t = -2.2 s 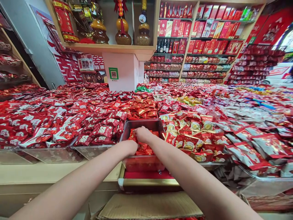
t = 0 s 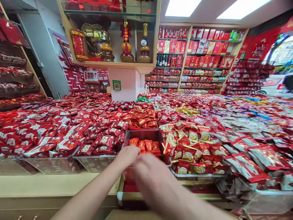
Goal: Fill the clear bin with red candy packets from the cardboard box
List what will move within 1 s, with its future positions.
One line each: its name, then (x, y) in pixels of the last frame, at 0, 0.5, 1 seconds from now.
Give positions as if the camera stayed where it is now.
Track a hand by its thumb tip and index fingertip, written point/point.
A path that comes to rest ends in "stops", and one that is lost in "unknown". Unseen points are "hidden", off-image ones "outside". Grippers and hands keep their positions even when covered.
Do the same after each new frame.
left hand: (141, 155)/(138, 155) (133, 161)/(136, 157) outside/(131, 214)

